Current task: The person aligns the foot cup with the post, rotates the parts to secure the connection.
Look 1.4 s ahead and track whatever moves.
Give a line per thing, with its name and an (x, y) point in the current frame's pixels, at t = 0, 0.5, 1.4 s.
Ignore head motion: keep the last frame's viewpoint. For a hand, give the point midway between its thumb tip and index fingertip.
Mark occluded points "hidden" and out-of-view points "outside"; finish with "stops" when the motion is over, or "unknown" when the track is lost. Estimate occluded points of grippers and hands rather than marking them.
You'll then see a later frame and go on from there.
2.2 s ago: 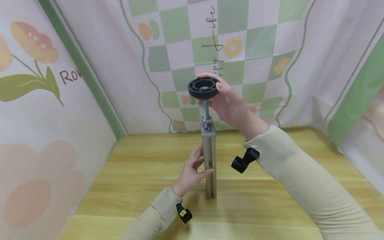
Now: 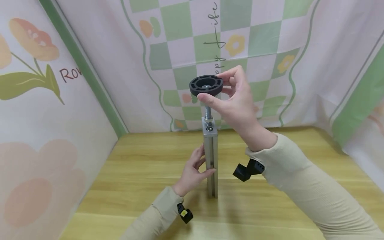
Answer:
right hand: (216, 87) (223, 73) (220, 79)

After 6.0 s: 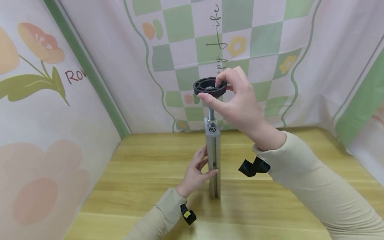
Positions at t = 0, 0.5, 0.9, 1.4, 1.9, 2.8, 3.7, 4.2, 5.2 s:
right hand: (217, 92) (219, 74) (220, 79) (224, 83) (225, 86) (221, 91) (218, 91) (228, 69) (225, 79)

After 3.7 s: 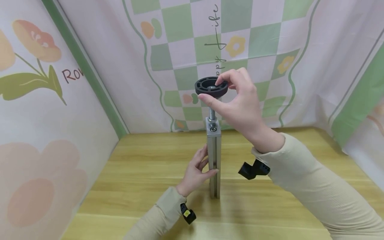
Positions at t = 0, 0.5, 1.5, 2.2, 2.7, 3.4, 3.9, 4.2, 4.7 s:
right hand: (218, 91) (227, 69) (225, 79) (227, 81) (227, 84) (226, 86) (224, 87) (221, 80) (220, 79)

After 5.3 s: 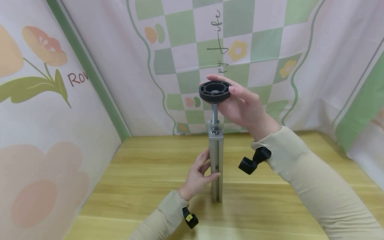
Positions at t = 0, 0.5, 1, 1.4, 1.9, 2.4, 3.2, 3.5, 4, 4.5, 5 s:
right hand: (226, 83) (224, 84) (223, 87) (224, 90) (222, 92) (221, 92) (226, 81) (224, 84) (224, 85) (227, 86) (226, 89)

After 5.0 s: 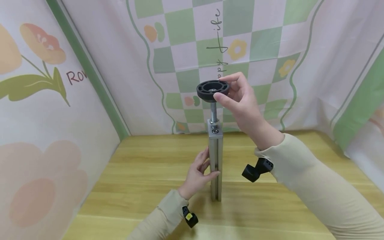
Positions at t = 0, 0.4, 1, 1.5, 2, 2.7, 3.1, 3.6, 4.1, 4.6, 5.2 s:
right hand: (225, 89) (223, 91) (223, 92) (226, 81) (225, 79) (227, 85) (228, 87) (227, 91) (223, 94) (227, 88) (224, 86)

